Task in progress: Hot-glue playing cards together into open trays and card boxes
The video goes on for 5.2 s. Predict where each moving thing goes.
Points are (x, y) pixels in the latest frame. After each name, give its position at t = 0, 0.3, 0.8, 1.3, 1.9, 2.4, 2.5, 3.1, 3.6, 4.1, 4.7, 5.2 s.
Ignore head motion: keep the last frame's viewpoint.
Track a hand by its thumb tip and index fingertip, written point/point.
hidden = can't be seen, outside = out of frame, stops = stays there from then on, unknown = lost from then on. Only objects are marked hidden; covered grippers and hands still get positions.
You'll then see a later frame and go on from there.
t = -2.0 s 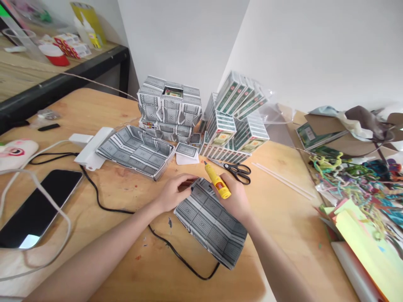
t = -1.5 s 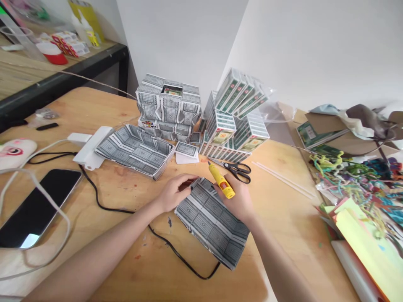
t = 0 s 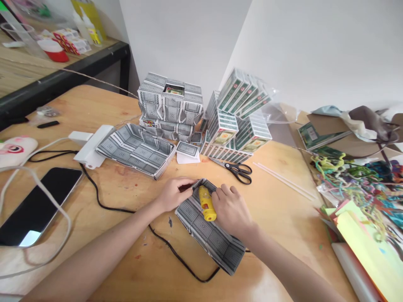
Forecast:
yellow hot glue gun: (207, 203) (208, 203) (211, 202) (218, 196) (242, 187) (237, 187) stops
right hand: (215, 207)/(215, 205) (218, 207)/(216, 206) (219, 206)/(220, 205) (227, 198)/(229, 202) (240, 191)/(236, 188) (241, 187)/(239, 196) (227, 190)/(222, 188) (214, 185)/(205, 182) (213, 185)/(203, 181) (208, 185)/(202, 185) (208, 187)/(204, 174) (210, 189)/(204, 172)

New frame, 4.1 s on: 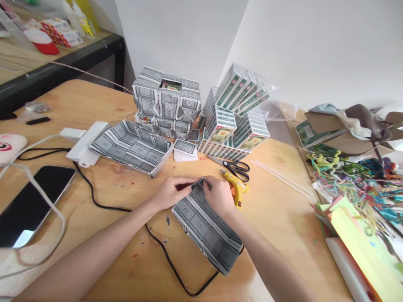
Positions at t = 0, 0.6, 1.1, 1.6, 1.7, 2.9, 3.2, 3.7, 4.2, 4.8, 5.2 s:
gray patterned playing-card tray: (207, 226) (207, 227) (208, 227) (207, 227) (207, 227) (206, 227) (207, 227) (208, 224) (206, 226) (207, 219) (196, 223)
right hand: (206, 183)/(199, 182) (206, 185)/(202, 172) (207, 187)/(202, 170) (208, 187)/(202, 169) (207, 187)/(201, 168) (206, 186)/(199, 173) (206, 185)/(200, 172) (224, 191)/(222, 182) (228, 208)/(225, 202) (229, 193)/(227, 191) (233, 181)/(230, 179)

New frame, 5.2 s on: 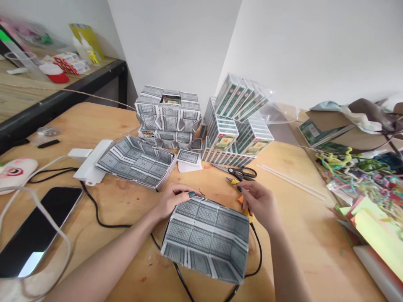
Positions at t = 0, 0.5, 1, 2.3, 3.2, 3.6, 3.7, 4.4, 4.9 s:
gray patterned playing-card tray: (207, 239) (206, 242) (206, 241) (205, 220) (205, 221) (206, 219) (207, 219) (207, 222) (205, 224)
yellow hot glue gun: (244, 196) (244, 196) (244, 196) (244, 196) (244, 196) (244, 196) (244, 196) (264, 195) (244, 218)
left hand: (193, 195)/(201, 196) (194, 197)/(202, 199) (195, 197)/(202, 200) (190, 186)/(195, 188) (192, 188)/(198, 190) (191, 187)/(197, 189) (190, 188)/(197, 189) (189, 189)/(199, 190) (190, 189)/(200, 186)
right hand: (241, 189)/(238, 188) (229, 191)/(226, 190) (239, 195)/(237, 194) (244, 204)/(242, 199) (241, 204)/(236, 199) (245, 200)/(240, 201) (252, 198)/(247, 203) (252, 200)/(259, 204) (238, 221)/(239, 218)

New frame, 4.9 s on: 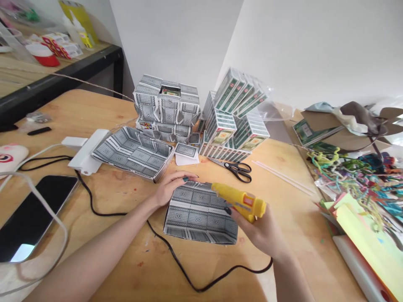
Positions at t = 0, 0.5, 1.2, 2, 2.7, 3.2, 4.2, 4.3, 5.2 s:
yellow hot glue gun: (240, 200) (210, 210) (207, 205) (211, 208) (248, 200) (255, 204) (254, 201) stops
left hand: (187, 181)/(197, 178) (186, 182)/(197, 176) (186, 181)/(194, 175) (186, 181)/(194, 175) (187, 181)/(193, 172) (188, 180)/(190, 181) (189, 181)/(192, 184) stops
right hand: (232, 210)/(233, 208) (220, 216)/(221, 216) (220, 212)/(218, 212) (222, 212)/(222, 215) (241, 204)/(243, 203) (255, 206)/(250, 207) (213, 187)/(206, 185) (213, 187)/(205, 185) (203, 188)/(199, 191)

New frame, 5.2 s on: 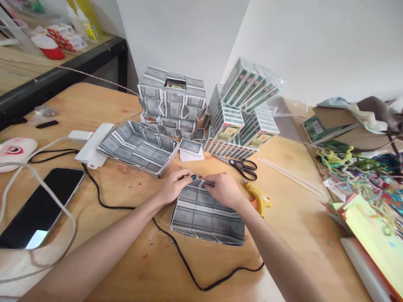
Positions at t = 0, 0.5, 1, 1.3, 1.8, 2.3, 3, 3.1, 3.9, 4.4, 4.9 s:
left hand: (196, 177)/(196, 183) (191, 187)/(199, 183) (194, 184)/(197, 187) (195, 182)/(194, 185) (193, 182)/(194, 183) (194, 180)/(193, 183) (195, 181)/(195, 185) (195, 182)/(195, 184) (197, 184)/(198, 184) stops
right hand: (208, 184)/(204, 187) (207, 185)/(205, 189) (206, 184)/(203, 187) (205, 183)/(201, 184) (204, 183)/(202, 186) (205, 182)/(203, 183) (262, 215)/(265, 214) (262, 215)/(266, 216) (261, 217)/(267, 217) (262, 219)/(266, 217) (268, 214)/(276, 212)

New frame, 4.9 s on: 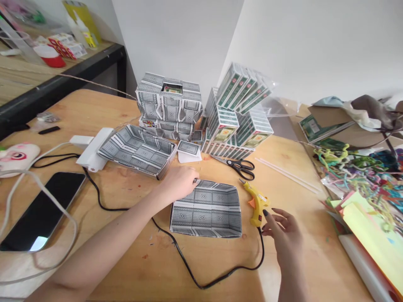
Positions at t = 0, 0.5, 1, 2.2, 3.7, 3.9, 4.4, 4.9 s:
gray patterned playing-card tray: (206, 209) (204, 211) (203, 210) (204, 210) (205, 210) (201, 209) (200, 207) (214, 211)
left hand: (196, 182)/(195, 186) (196, 183)/(196, 184) (194, 182)/(195, 186) (202, 184)/(207, 181) (193, 183)/(197, 188) (180, 190)/(188, 188) (196, 173)/(206, 166) (184, 163)/(189, 158)
right hand: (265, 212)/(273, 210) (234, 205)/(235, 198) (233, 204)/(231, 198) (235, 195)/(235, 182) (258, 193)/(251, 190) (263, 206)/(257, 203) (221, 203)/(225, 182) (234, 199)/(234, 181)

